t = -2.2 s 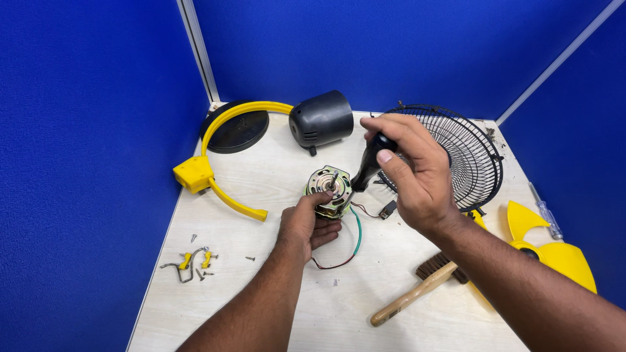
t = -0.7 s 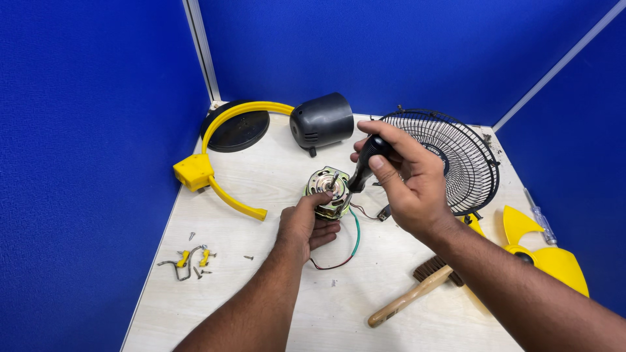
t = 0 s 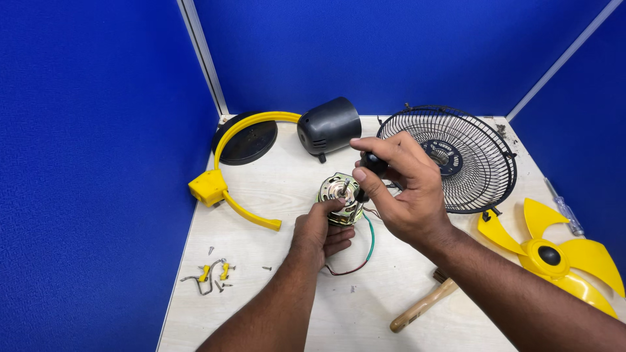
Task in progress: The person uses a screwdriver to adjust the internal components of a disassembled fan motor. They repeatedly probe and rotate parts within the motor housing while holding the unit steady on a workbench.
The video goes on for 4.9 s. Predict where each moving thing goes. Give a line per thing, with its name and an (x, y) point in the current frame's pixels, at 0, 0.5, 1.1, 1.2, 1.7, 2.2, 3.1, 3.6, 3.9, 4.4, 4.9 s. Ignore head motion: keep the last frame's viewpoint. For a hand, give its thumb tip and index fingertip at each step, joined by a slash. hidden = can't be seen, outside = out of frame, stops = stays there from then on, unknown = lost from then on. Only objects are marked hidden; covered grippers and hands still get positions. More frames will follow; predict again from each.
black-handled screwdriver: (367, 180) (372, 173) (381, 175) (384, 174) (404, 170) (404, 169) (399, 174) (398, 172) (398, 173) (401, 175) (408, 172)
metal fan motor with wires: (341, 198) (343, 199) (345, 198) (347, 196) (360, 193) (367, 192) stops
left hand: (342, 201)/(345, 215) (342, 202)/(346, 215) (344, 201)/(347, 214) (346, 199)/(348, 214) (361, 195)/(361, 210) (367, 196)/(342, 195) stops
right hand: (360, 170)/(354, 145) (367, 162)/(362, 132) (397, 164)/(380, 127) (405, 171)/(385, 127) (426, 159)/(416, 120) (424, 158)/(414, 118) (406, 155)/(404, 129) (414, 153)/(401, 126) (414, 154)/(402, 123) (417, 152)/(409, 120) (431, 156)/(424, 121)

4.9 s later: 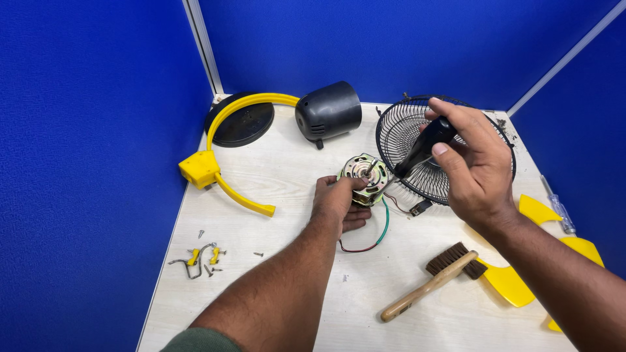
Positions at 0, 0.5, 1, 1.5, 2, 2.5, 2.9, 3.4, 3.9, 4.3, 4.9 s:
left hand: (364, 182)/(339, 181) (364, 182)/(339, 181) (365, 181)/(339, 181) (365, 182)/(339, 182) (364, 182)/(338, 182) (364, 182)/(337, 182) (364, 181)/(338, 182) (365, 181)/(338, 181) (367, 184)/(340, 186) (367, 183)/(342, 188) (339, 193)/(329, 206)
right hand: (437, 143)/(433, 105) (433, 153)/(434, 106) (431, 149)/(434, 102) (427, 146)/(435, 102) (421, 145)/(431, 103) (427, 145)/(439, 104) (428, 148)/(431, 100) (421, 152)/(426, 102) (428, 143)/(422, 97) (413, 145)/(412, 106) (421, 148)/(421, 109)

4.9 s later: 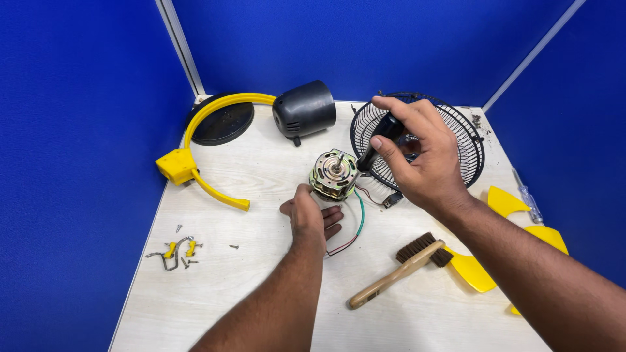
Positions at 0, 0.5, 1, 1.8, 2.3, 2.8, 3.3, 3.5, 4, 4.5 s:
black-handled screwdriver: (373, 152) (375, 149) (378, 151) (374, 154) (373, 153) (370, 152) (357, 154) (357, 157) stops
left hand: (310, 186)/(303, 199) (334, 222)/(334, 219) (334, 210)/(337, 211) (335, 209)/(323, 210) (317, 193)/(332, 203) (324, 176)/(329, 194) (326, 177)/(333, 191) stops
right hand: (375, 139)/(374, 102) (380, 132)/(380, 100) (380, 134)/(379, 104) (370, 143)/(376, 112) (369, 143)/(374, 112) (380, 142)/(369, 101) (349, 155)/(340, 123) (345, 152)/(345, 122) (354, 145)/(355, 125) (349, 147)/(348, 122)

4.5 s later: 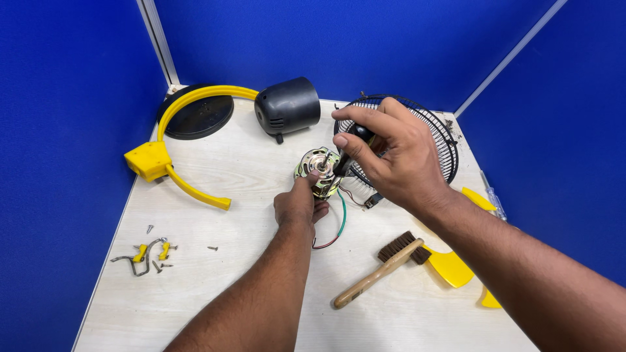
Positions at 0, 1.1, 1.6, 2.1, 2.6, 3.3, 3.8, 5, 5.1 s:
black-handled screwdriver: (347, 155) (361, 153) (356, 152) (357, 149) (363, 150) (363, 156) (362, 155) (360, 155) (356, 156)
right hand: (339, 142)/(339, 117) (354, 134)/(361, 120) (355, 139)/(348, 114) (366, 133)/(350, 94) (362, 132)/(369, 115) (369, 136)/(364, 121) (368, 141)/(355, 120) (362, 150)/(349, 107) (358, 152)/(345, 120)

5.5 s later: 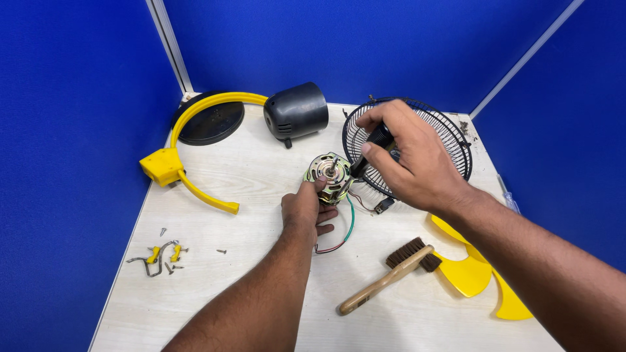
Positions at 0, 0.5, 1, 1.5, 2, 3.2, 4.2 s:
black-handled screwdriver: (366, 158) (365, 155) (359, 158) (361, 156) (360, 159) (429, 222) (426, 225)
right hand: (362, 144)/(360, 121) (361, 144)/(362, 105) (348, 147)/(346, 124) (351, 141)/(348, 121) (351, 151)/(352, 112) (451, 211)/(457, 201) (445, 215)/(452, 205)

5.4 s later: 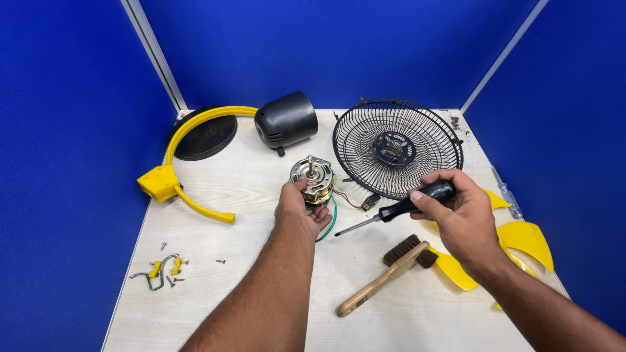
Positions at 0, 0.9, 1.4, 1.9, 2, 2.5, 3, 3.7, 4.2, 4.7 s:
black-handled screwdriver: (400, 208) (366, 160) (381, 160) (365, 164) (364, 164) (354, 171) (344, 162) (342, 160) (344, 160) (347, 159)
left hand: (303, 177)/(310, 190) (314, 177)/(319, 190) (315, 179)/(317, 188) (313, 182)/(317, 190) (313, 182)/(317, 190) (312, 184)/(316, 192) (312, 184)/(318, 192) (312, 186)/(295, 205) (315, 187)/(295, 182) (314, 186)/(293, 185)
right hand: (416, 195)/(422, 184) (374, 154)/(384, 121) (391, 152)/(402, 125) (368, 163)/(377, 136) (368, 162)/(376, 137) (364, 179)/(358, 142) (340, 159)/(342, 141) (346, 153)/(326, 129) (337, 151)/(333, 136) (349, 147)/(343, 134)

